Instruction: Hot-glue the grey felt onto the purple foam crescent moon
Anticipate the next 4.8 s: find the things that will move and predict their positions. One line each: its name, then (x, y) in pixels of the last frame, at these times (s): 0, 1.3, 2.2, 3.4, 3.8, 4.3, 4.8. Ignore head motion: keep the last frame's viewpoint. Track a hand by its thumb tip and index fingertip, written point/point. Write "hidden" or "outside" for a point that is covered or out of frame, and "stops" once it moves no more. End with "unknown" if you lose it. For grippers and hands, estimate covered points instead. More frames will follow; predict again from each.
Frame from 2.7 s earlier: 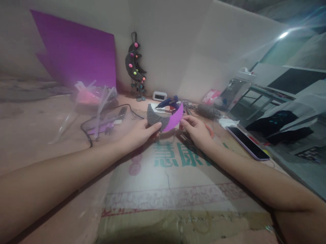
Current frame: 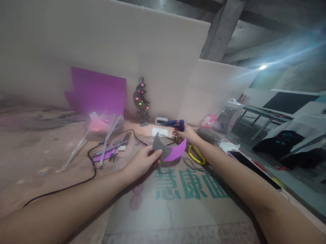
grey felt and purple foam crescent moon: (169, 152) (164, 145) stops
blue hot glue gun: (174, 125) (188, 161) stops
left hand: (163, 151)/(160, 158) (159, 146)/(156, 152) stops
right hand: (174, 132)/(175, 126) (182, 166)/(186, 165) (181, 167)/(187, 165) stops

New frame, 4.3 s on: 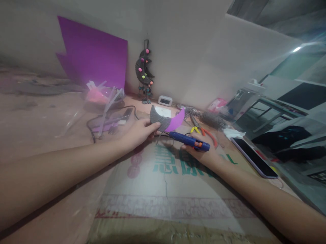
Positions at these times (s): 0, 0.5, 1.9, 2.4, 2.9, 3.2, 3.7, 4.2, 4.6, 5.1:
blue hot glue gun: (189, 141) (190, 140) (193, 137) (195, 136) (196, 135) stops
left hand: (161, 124)/(156, 130) (160, 124)/(156, 131) (161, 125)/(155, 132) (161, 126)/(155, 132) (163, 126)/(158, 133) stops
right hand: (182, 145)/(188, 146) (183, 144)/(190, 145) (186, 141)/(193, 143) (187, 140)/(194, 141) (189, 139)/(193, 139) (189, 139)/(193, 139) (189, 138)/(196, 140) (189, 139)/(194, 138) (190, 138)/(196, 140) (190, 137)/(197, 139)

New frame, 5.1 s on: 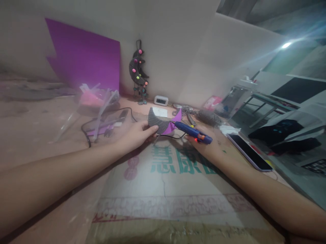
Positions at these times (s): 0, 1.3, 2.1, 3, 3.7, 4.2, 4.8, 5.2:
blue hot glue gun: (193, 133) (189, 134) (187, 136) (188, 139) (189, 135) (189, 132) (191, 109) (165, 102)
right hand: (187, 136)/(193, 138) (184, 138)/(193, 140) (183, 140)/(190, 142) (183, 143)/(188, 141) (185, 138)/(194, 140) (186, 136)/(191, 136) (190, 115)/(190, 114) (168, 111)/(169, 108)

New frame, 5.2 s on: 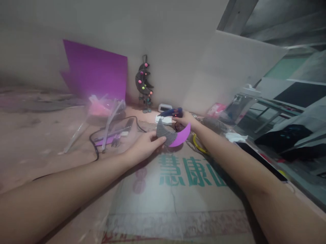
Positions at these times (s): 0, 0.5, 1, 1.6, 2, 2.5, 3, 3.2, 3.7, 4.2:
grey felt and purple foam crescent moon: (173, 138) (167, 127) (168, 128) (173, 138) (175, 141) (176, 141) (178, 138) (177, 138) (178, 140) (179, 151)
left hand: (167, 139)/(163, 145) (164, 133)/(161, 138) (164, 133)/(159, 140) (168, 140)/(164, 144) (168, 142)/(165, 146) (167, 140)/(161, 122) (172, 147)/(169, 134) (169, 145)/(167, 135) (171, 146)/(168, 138) (172, 157)/(169, 152)
right hand: (172, 119)/(173, 116) (187, 118)/(181, 121) (171, 153)/(169, 157) (188, 140)/(181, 136) (192, 133)/(192, 133) (190, 133)/(191, 135) (190, 132)/(192, 134) (189, 133)/(191, 135) (192, 135)/(192, 136) (189, 140)/(188, 141)

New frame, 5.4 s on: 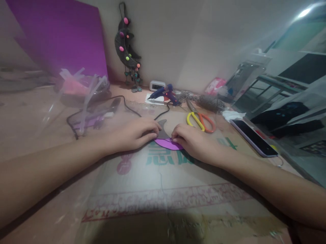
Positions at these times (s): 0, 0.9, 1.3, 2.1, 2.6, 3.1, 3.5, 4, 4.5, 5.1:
left hand: (157, 135)/(158, 139) (155, 137)/(156, 138) (156, 137)/(160, 141) (158, 137)/(164, 142) (158, 137)/(164, 142) (158, 137)/(163, 140) (152, 134)/(160, 134) (153, 136)/(162, 135) (149, 134)/(161, 133) (154, 131)/(164, 129)
right hand: (175, 138)/(174, 141) (177, 138)/(175, 140) (178, 141)/(174, 143) (180, 139)/(172, 142) (179, 137)/(172, 139) (179, 140)/(170, 142) (180, 138)/(172, 140) (181, 138)/(175, 137) (173, 147)/(172, 136) (171, 151)/(173, 140)

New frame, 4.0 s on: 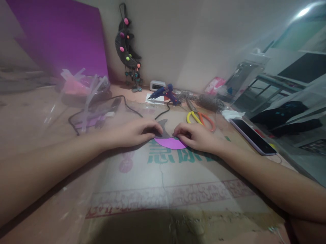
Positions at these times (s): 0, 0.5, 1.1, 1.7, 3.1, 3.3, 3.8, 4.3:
grey felt and purple foam crescent moon: (167, 138) (164, 138) (166, 140) (169, 147) (175, 122) (172, 127) (169, 128) (166, 136)
left hand: (154, 135)/(163, 134) (150, 134)/(162, 132) (154, 130)/(165, 128) (156, 137)/(171, 129) (159, 113)/(159, 117) (157, 113)/(156, 121) (153, 106)/(155, 121) (158, 115)/(158, 124)
right hand: (181, 137)/(175, 136) (174, 146)/(173, 135) (171, 150)/(174, 139) (168, 165)/(167, 142) (185, 126)/(185, 132) (179, 128)/(183, 138) (175, 132)/(180, 143) (176, 130)/(176, 138)

